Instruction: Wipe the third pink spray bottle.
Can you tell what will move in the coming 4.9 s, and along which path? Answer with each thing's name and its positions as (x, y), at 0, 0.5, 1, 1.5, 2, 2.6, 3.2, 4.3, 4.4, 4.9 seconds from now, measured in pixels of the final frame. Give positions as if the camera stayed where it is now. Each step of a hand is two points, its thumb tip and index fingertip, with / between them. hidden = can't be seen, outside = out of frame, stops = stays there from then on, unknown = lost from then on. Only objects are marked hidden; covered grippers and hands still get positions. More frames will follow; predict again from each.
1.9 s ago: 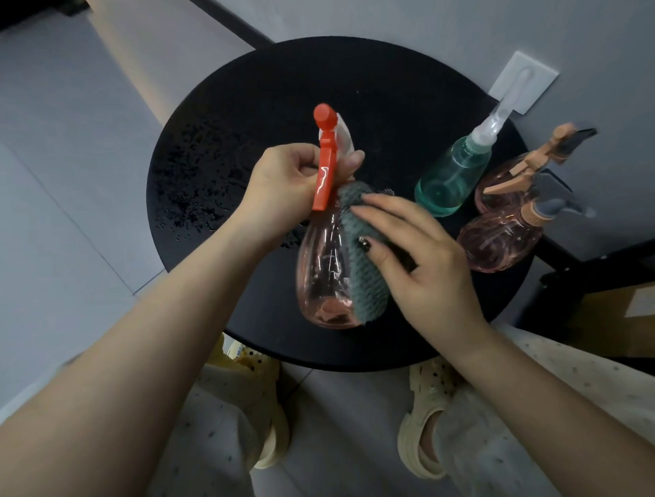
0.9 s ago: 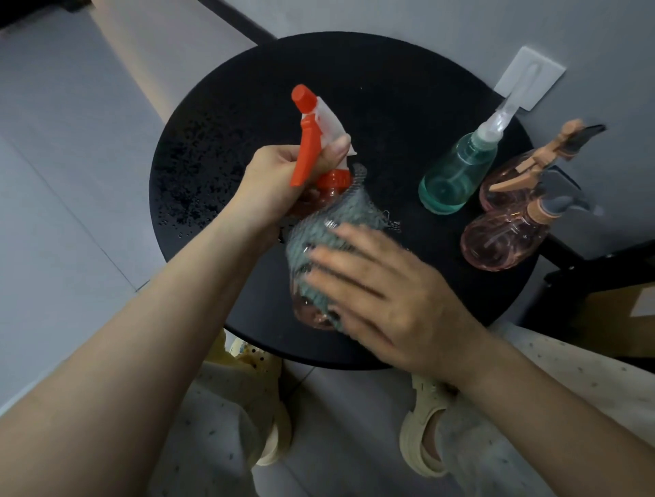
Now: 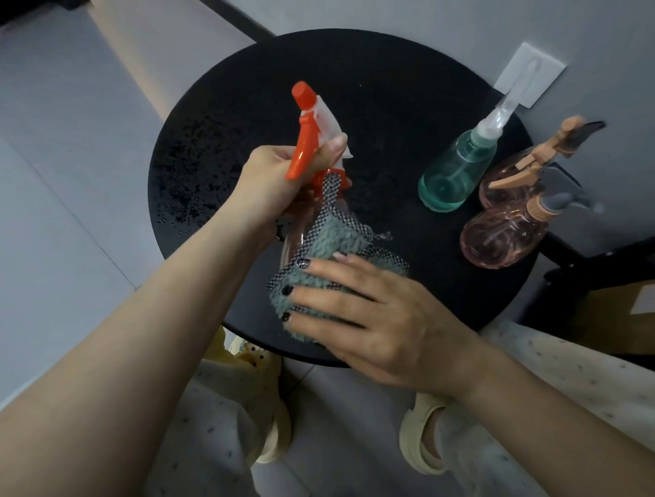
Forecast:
pink spray bottle with red and white trigger: (312, 220) (323, 236) (322, 247) (316, 214) (328, 234) (326, 237) (314, 225) (327, 243) (328, 241) (326, 218)
green cleaning cloth: (333, 261) (352, 262) (346, 273) (336, 257) (364, 261) (346, 261) (331, 261) (362, 266) (366, 259) (332, 254)
left hand: (351, 136)/(345, 175) (362, 142)/(351, 176) (368, 148)/(354, 187) (353, 132)/(346, 167) (366, 138)/(352, 177) (366, 144)/(357, 180) (363, 149)/(354, 181) (367, 155)/(355, 189) (362, 154)/(350, 186) (367, 155)/(356, 193)
right hand: (320, 319)/(290, 301) (353, 247)/(339, 209) (342, 259)/(322, 231) (325, 310)/(299, 301) (365, 242)/(351, 201) (348, 261)/(326, 234) (319, 315)/(297, 305) (356, 237)/(345, 204) (364, 234)/(354, 196) (315, 300)/(296, 289)

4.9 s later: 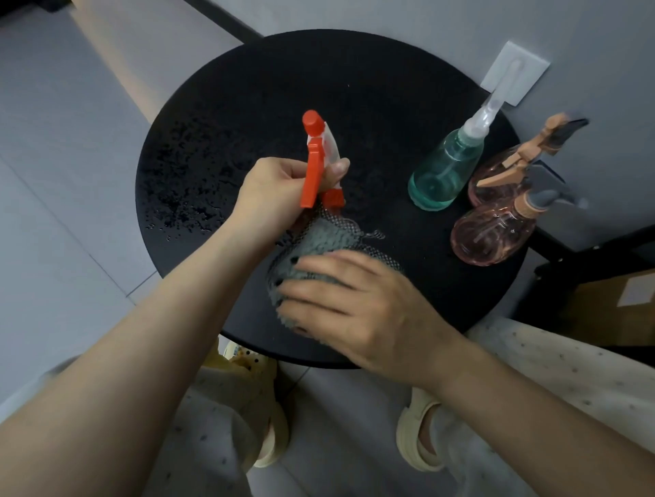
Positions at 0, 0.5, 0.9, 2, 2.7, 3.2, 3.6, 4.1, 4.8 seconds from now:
pink spray bottle with red and white trigger: (315, 220) (302, 209) (308, 215) (328, 226) (327, 236) (325, 203) (324, 240) (317, 206) (310, 211)
green cleaning cloth: (322, 256) (326, 243) (325, 261) (382, 257) (362, 263) (328, 257) (358, 264) (324, 247) (326, 239)
left hand: (355, 156)/(345, 195) (341, 136)/(327, 176) (347, 144)/(334, 177) (342, 161)/(346, 186) (346, 172)/(357, 188) (340, 173)/(345, 186) (356, 181)/(361, 197) (347, 182)/(346, 199) (329, 172)/(334, 192)
right hand: (306, 303)/(287, 292) (314, 292)/(293, 274) (325, 274)/(303, 252) (370, 217)/(362, 183) (361, 231)/(341, 201) (319, 305)/(292, 294) (360, 233)/(342, 202) (321, 297)/(300, 285) (324, 291)/(301, 272)

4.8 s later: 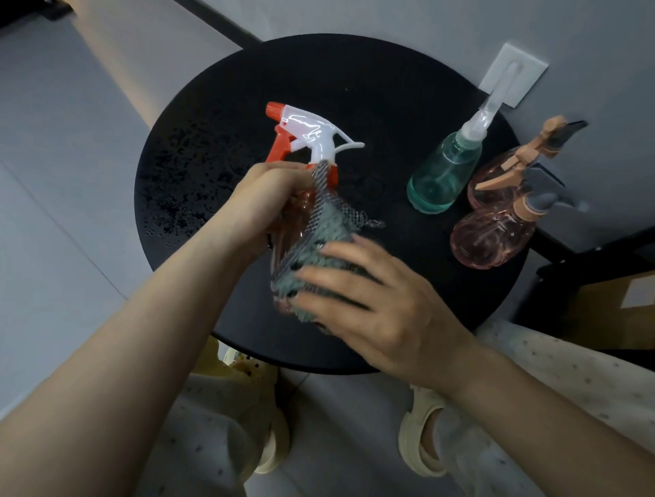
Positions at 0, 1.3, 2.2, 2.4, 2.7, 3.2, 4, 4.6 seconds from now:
pink spray bottle with red and white trigger: (307, 217) (330, 218) (324, 225) (318, 208) (317, 232) (300, 210) (298, 221) (304, 239)
green cleaning cloth: (322, 246) (375, 244) (339, 224) (327, 259) (351, 253) (318, 251) (319, 263) (315, 251)
left hand: (326, 178)/(331, 197) (345, 149)/(340, 162) (343, 173)/(350, 187) (343, 170)/(342, 190) (353, 165)/(339, 194) (321, 126)/(313, 174) (316, 151)/(314, 190) (305, 149)/(320, 179)
right hand: (321, 298)/(298, 280) (371, 218)/(357, 175) (339, 271)/(311, 253) (320, 311)/(296, 301) (351, 251)/(333, 222) (317, 297)/(296, 291) (318, 315)/(292, 300) (333, 271)/(308, 247)

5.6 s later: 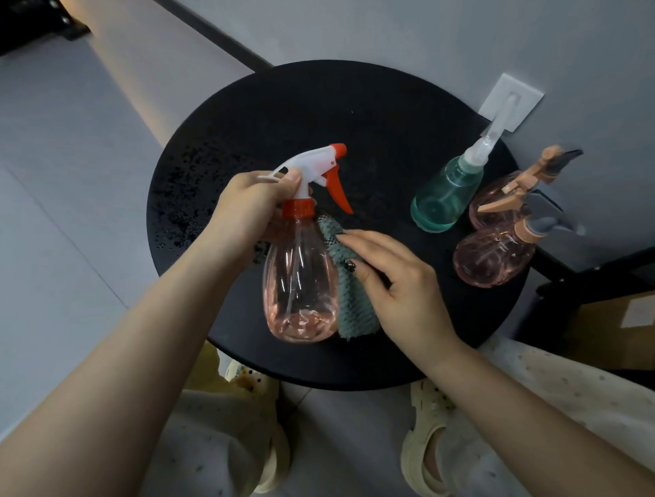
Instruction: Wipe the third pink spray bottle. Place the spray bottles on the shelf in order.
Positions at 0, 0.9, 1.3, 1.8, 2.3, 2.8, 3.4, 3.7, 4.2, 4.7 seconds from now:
pink spray bottle with red and white trigger: (300, 258) (260, 258) (306, 252) (497, 294) hidden hidden outside outside outside outside
green cleaning cloth: (351, 287) (327, 302) (357, 323) stops
left hand: (299, 172)/(309, 192) (259, 168)/(260, 181) (311, 155)/(311, 179) outside/(574, 178) unknown
right hand: (358, 261)/(343, 232) (309, 296)/(291, 276) (297, 288)/(330, 232) (430, 343)/(495, 248) unknown

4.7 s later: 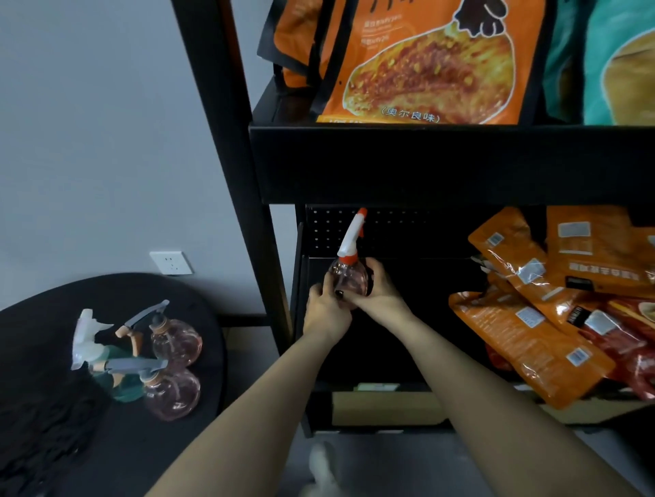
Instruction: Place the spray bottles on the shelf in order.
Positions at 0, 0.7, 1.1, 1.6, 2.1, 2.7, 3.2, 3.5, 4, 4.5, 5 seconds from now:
pink spray bottle with grey and peach trigger: (167, 389) (167, 389) (167, 389) (167, 389) (164, 391) (205, 405) (334, 381) (361, 333) (350, 319) stops
left hand: (345, 299)/(328, 265) (270, 391)/(276, 343) (101, 437)/(104, 383) (94, 431)/(92, 389) (131, 419)/(132, 382) (162, 431)/(175, 380) (308, 408)/(315, 354) (349, 356)/(352, 311) (342, 341)/(342, 315) (334, 370)/(336, 324) (173, 432)/(176, 379)
right hand: (340, 292)/(364, 258) (280, 387)/(285, 340) (154, 440)/(175, 377) (144, 422)/(169, 372) (141, 384)/(163, 370) (181, 400)/(201, 397) (320, 380)/(332, 378) (351, 324)/(362, 325) (339, 308)/(349, 309) (349, 332)/(367, 299) (209, 434)/(224, 395)

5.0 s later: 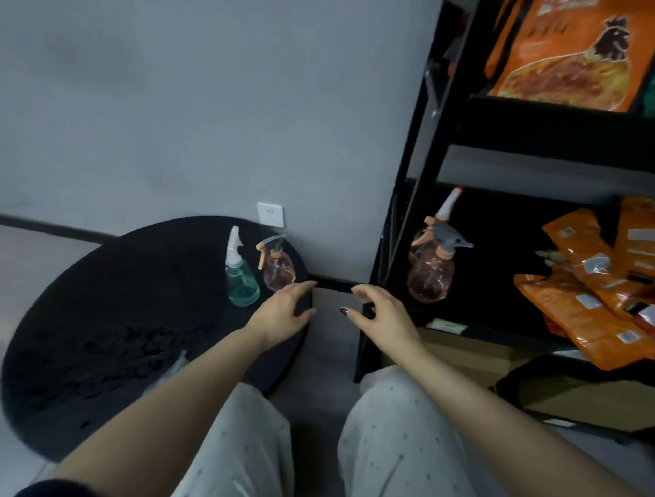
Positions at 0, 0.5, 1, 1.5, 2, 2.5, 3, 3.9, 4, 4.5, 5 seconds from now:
green spray bottle with white trigger: (241, 279) (241, 279) (237, 279) (234, 288) (361, 314) (494, 295) (500, 256) (490, 248) stops
left hand: (315, 306)/(315, 276) (223, 298)/(219, 276) (213, 290)/(210, 271) (204, 298)/(222, 274) (331, 311)/(351, 294) (477, 299)/(482, 271) (498, 267)/(489, 232) (499, 294)/(496, 258) (494, 304)/(494, 271) (364, 316)/(363, 283) (266, 291)/(257, 269)
right hand: (344, 310)/(351, 291) (241, 287)/(253, 269) (227, 263)/(235, 255) (224, 269)/(231, 260) (356, 292)/(359, 279) (502, 272)/(503, 263) (501, 231)/(502, 228) (508, 272)/(522, 245) (502, 286)/(516, 257) (376, 313)/(384, 283) (287, 283)/(299, 262)

